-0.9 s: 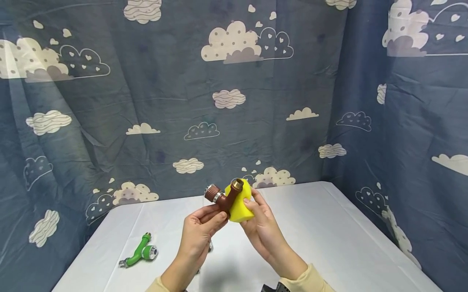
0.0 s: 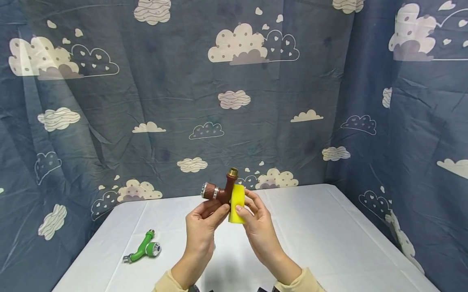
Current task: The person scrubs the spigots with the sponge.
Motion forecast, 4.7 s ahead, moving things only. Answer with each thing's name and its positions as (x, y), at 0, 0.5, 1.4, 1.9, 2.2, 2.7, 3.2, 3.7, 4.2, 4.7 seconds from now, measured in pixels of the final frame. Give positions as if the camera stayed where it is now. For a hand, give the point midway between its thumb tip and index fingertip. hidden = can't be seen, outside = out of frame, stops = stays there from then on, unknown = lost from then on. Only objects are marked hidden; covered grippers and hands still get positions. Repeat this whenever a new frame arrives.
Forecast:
brown spigot: (224, 195) (222, 191) (223, 193) hidden hidden hidden (230, 232) (230, 234) (223, 226) (217, 220)
yellow sponge: (238, 204) (234, 208) (233, 208) (232, 206) (234, 207) (237, 209) (241, 222) (246, 224) (251, 225) (255, 224)
left hand: (233, 202) (230, 197) (231, 207) (233, 217) (233, 223) (227, 223) (225, 226) (223, 229) (214, 225) (209, 221)
right hand: (243, 197) (240, 202) (234, 216) (235, 214) (237, 216) (238, 218) (241, 222) (246, 220) (250, 220) (256, 217)

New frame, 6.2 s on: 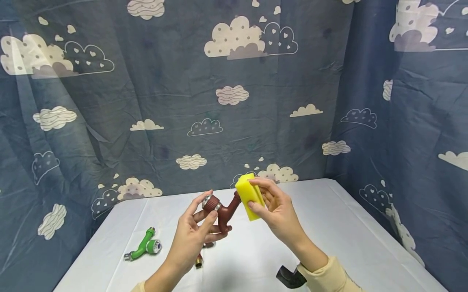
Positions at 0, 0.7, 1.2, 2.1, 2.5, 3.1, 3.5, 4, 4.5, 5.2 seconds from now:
brown spigot: (223, 213) (236, 223) (226, 219) (216, 200) (220, 199) (224, 203) (228, 209) (232, 215) (234, 226) (229, 233)
yellow sponge: (250, 196) (250, 195) (240, 204) (241, 200) (240, 199) (239, 200) (241, 199) (242, 197) (243, 197) (247, 201)
left hand: (223, 199) (232, 219) (231, 217) (215, 205) (216, 204) (220, 205) (223, 210) (226, 213) (229, 221) (225, 224)
right hand: (255, 192) (252, 196) (241, 211) (246, 204) (248, 191) (246, 190) (246, 191) (249, 189) (252, 188) (246, 205)

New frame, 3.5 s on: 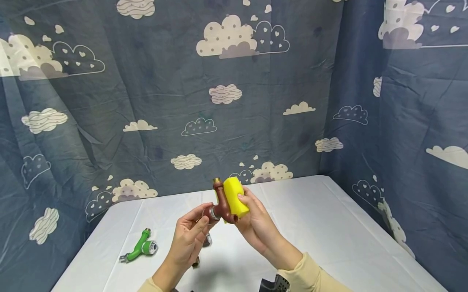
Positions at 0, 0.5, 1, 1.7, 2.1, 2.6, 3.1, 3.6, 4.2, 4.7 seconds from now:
brown spigot: (222, 208) (226, 214) (229, 224) (224, 231) (227, 228) (224, 221) (216, 195) (215, 188) (231, 199) (233, 207)
yellow sponge: (235, 198) (236, 196) (237, 196) (241, 200) (241, 199) (236, 206) (234, 210) (239, 199) (241, 194) (243, 194)
left hand: (218, 209) (221, 212) (223, 220) (220, 223) (225, 219) (223, 210) (212, 196) (209, 192) (223, 198) (225, 205)
right hand: (240, 190) (243, 188) (246, 187) (241, 203) (243, 206) (236, 212) (236, 216) (246, 192) (249, 183) (250, 183)

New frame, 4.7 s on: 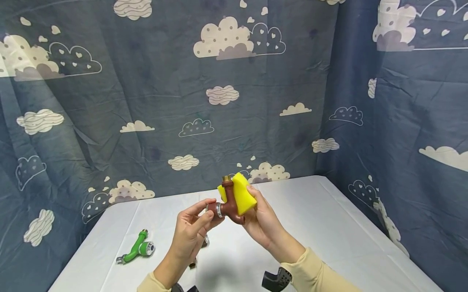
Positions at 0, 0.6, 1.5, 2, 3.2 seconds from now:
brown spigot: (230, 207) (234, 217) (236, 220) (244, 221) (257, 253)
yellow sponge: (240, 194) (244, 188) (248, 209) (270, 218) (310, 207)
left hand: (222, 205) (227, 211) (236, 210) (242, 214) (257, 252)
right hand: (247, 184) (253, 179) (249, 215) (270, 222) (313, 203)

